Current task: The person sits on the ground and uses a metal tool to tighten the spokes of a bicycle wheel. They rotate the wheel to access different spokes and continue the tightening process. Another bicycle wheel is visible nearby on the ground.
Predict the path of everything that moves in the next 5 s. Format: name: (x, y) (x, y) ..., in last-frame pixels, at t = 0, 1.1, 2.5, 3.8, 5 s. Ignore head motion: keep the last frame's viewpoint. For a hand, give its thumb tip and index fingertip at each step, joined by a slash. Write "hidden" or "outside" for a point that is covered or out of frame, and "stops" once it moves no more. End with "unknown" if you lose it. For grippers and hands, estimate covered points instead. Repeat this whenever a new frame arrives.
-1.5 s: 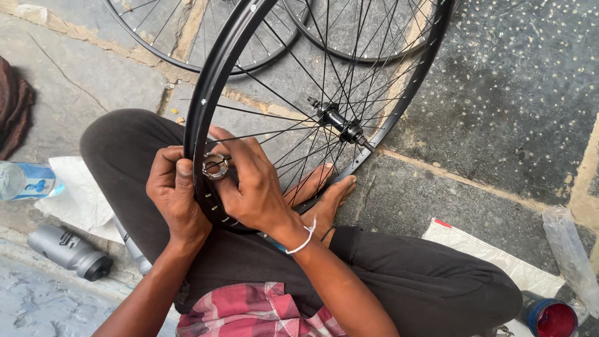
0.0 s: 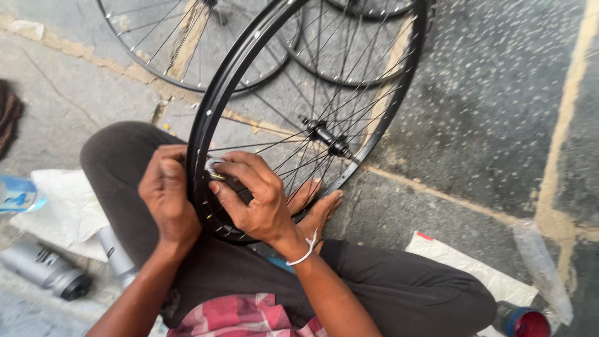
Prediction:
black spoked bicycle wheel: (324, 135) (308, 124) (323, 125) (330, 130) (331, 130)
round metal spoke wrench: (215, 168) (210, 167) (247, 149) (216, 170) (217, 167)
left hand: (171, 157)/(189, 161) (188, 158)/(196, 162) (186, 121)/(208, 150) (186, 162)/(200, 175) (192, 159)/(197, 157)
right hand: (215, 183)/(220, 164) (215, 181)/(216, 157) (234, 164)/(249, 148) (216, 174)/(218, 144) (217, 175)/(217, 145)

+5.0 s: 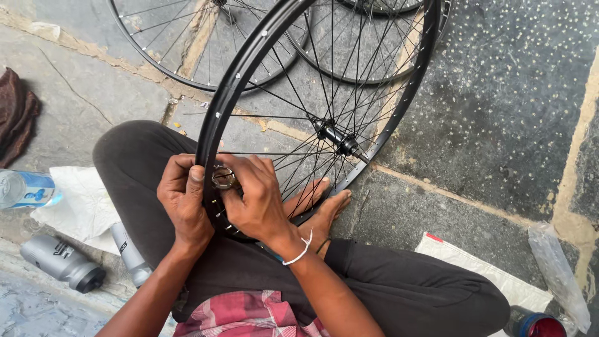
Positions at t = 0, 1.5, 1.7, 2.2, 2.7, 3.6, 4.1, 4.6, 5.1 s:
round metal spoke wrench: (223, 176) (235, 191) (225, 188) (231, 192) (224, 186) (220, 173) (219, 181) (222, 177) (224, 176)
left hand: (198, 169)/(203, 166) (208, 181)/(219, 187) (202, 179)/(215, 187) (204, 180)/(216, 188) (201, 178)/(214, 186) (189, 178)/(215, 191) (192, 181)/(217, 179) (194, 180)/(219, 184) (199, 175)/(218, 184)
right hand: (223, 184)/(221, 155) (232, 195)/(239, 160) (233, 205)/(234, 179) (231, 195)/(235, 163) (228, 205)/(226, 179) (228, 196)/(223, 157) (224, 190)/(217, 165) (225, 196)/(219, 165) (226, 196)/(220, 167)

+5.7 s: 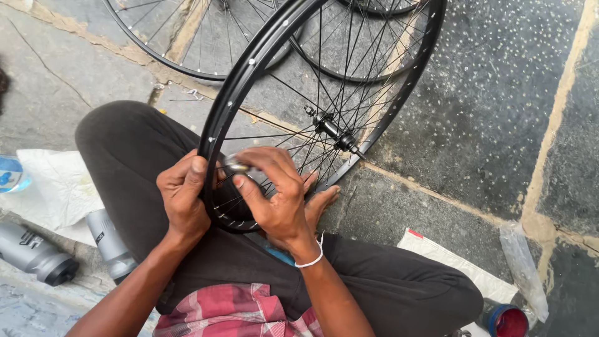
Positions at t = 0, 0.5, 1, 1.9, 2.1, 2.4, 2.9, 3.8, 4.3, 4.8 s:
round metal spoke wrench: (235, 166) (228, 167) (225, 166) (224, 158) (227, 162) (249, 150) (219, 160) (221, 164) stops
left hand: (199, 159)/(219, 177) (198, 156)/(207, 155) (197, 154)/(211, 151) (198, 151)/(213, 151) (194, 142)/(211, 149) (202, 137)/(212, 166) (190, 156)/(199, 157) (192, 159)/(200, 161) (187, 157)/(195, 157) (195, 158)/(201, 158)
right hand: (239, 177)/(242, 154) (232, 170)/(232, 151) (227, 181)/(226, 151) (224, 182)/(228, 150) (219, 174)/(230, 159) (240, 164)/(255, 143) (226, 179)/(223, 156) (229, 171)/(226, 163) (232, 180)/(232, 167) (220, 174)/(223, 146)

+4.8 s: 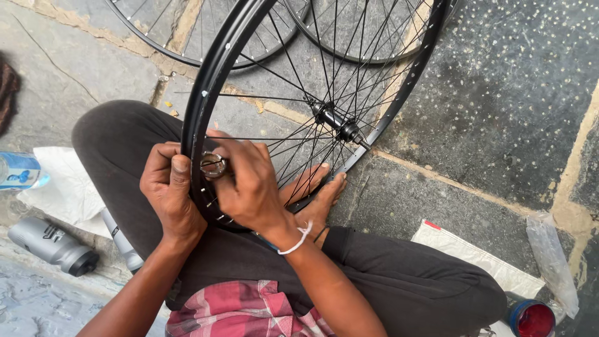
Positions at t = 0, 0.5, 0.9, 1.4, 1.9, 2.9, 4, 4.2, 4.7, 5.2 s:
black spoked bicycle wheel: (335, 121) (335, 121) (335, 116) (304, 126) (292, 129) (299, 123) (299, 125) (306, 118) (345, 124) (345, 123)
round metal spoke wrench: (212, 165) (214, 161) (212, 159) (259, 164) (220, 181) (229, 178) (215, 177) (246, 149) (220, 149) (221, 153)
left hand: (181, 158)/(191, 157) (182, 154)/(191, 154) (185, 151)/(191, 152) (189, 139)/(206, 164) (192, 164)/(207, 168) (197, 165)/(210, 169) (171, 152)/(196, 159) (192, 131)/(193, 158) (190, 145)/(195, 147) (186, 146)/(194, 149)
right hand: (212, 172)/(212, 142) (225, 179)/(221, 154) (214, 178)/(216, 149) (254, 177)/(270, 156) (223, 190)/(223, 160) (222, 183)/(230, 153) (209, 187)/(219, 173) (241, 162)/(253, 145) (225, 179)/(221, 134) (226, 169)/(220, 135)

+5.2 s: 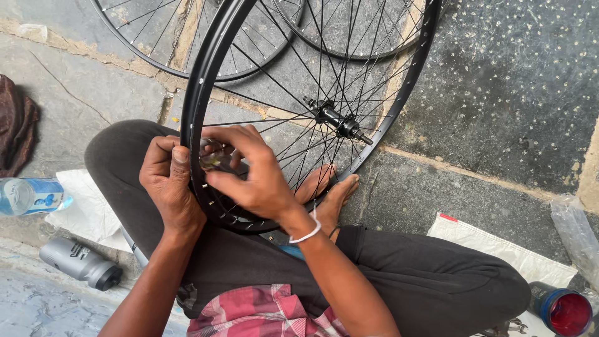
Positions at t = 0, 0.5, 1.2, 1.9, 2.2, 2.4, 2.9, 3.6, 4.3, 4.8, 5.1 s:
black spoked bicycle wheel: (334, 118) (335, 115) (335, 116) (315, 128) (287, 120) (273, 114) (270, 113) (282, 111) (285, 112) (283, 110) (278, 113)
round metal spoke wrench: (213, 155) (211, 151) (213, 148) (237, 141) (242, 157) (219, 148) (194, 163) (197, 162) (201, 162) (206, 166) (196, 165)
left hand: (179, 150)/(188, 153) (179, 148)/(185, 149) (184, 143)/(188, 146) (193, 102)/(211, 124) (188, 155)/(196, 184) (178, 158)/(189, 187) (168, 158)/(186, 158) (175, 154)/(193, 156) (179, 154)/(196, 158) (176, 158)/(190, 158) (174, 153)/(188, 158)
right hand: (220, 170)/(211, 137) (217, 162)/(218, 136) (223, 162)/(220, 143) (233, 155)/(241, 142) (239, 171)/(246, 143) (220, 162)/(219, 139) (198, 174)/(199, 157) (206, 179)/(201, 157) (208, 179)/(209, 157) (206, 167)/(203, 143) (197, 183)/(200, 162)

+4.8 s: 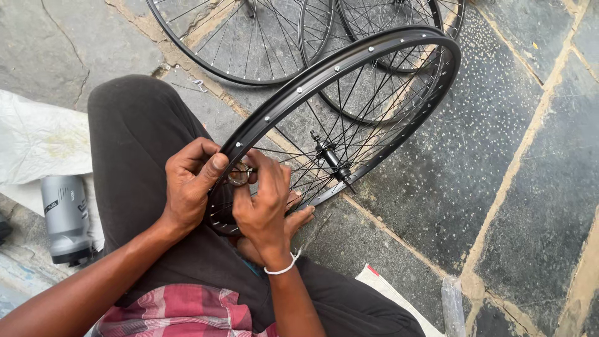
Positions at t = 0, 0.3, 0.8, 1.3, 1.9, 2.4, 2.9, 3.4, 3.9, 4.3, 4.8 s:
black spoked bicycle wheel: (331, 159) (327, 159) (353, 167) (351, 165) (352, 170) (350, 168) (350, 167) (355, 170) (350, 167) stops
round metal spoke wrench: (239, 173) (236, 171) (261, 172) (259, 167) (238, 170) (240, 170) (243, 169) (248, 171) (278, 170) (250, 168) (247, 172)
left hand: (222, 158)/(225, 160) (222, 153)/(224, 160) (239, 159)/(226, 182) (226, 156)/(230, 149) (218, 155)/(220, 154) (214, 156)/(217, 151) (214, 154)/(216, 154) (224, 155)/(226, 155) (235, 123)/(233, 149) (219, 149)/(226, 168) (217, 150)/(219, 154)
right hand: (237, 174)/(246, 153) (228, 187)/(242, 170) (260, 178)/(269, 161) (260, 175)/(263, 160) (238, 179)/(254, 145) (240, 189)/(248, 157) (242, 191)/(252, 176) (242, 175)/(257, 155) (267, 181)/(279, 172) (248, 186)/(265, 158) (247, 190)/(257, 165)

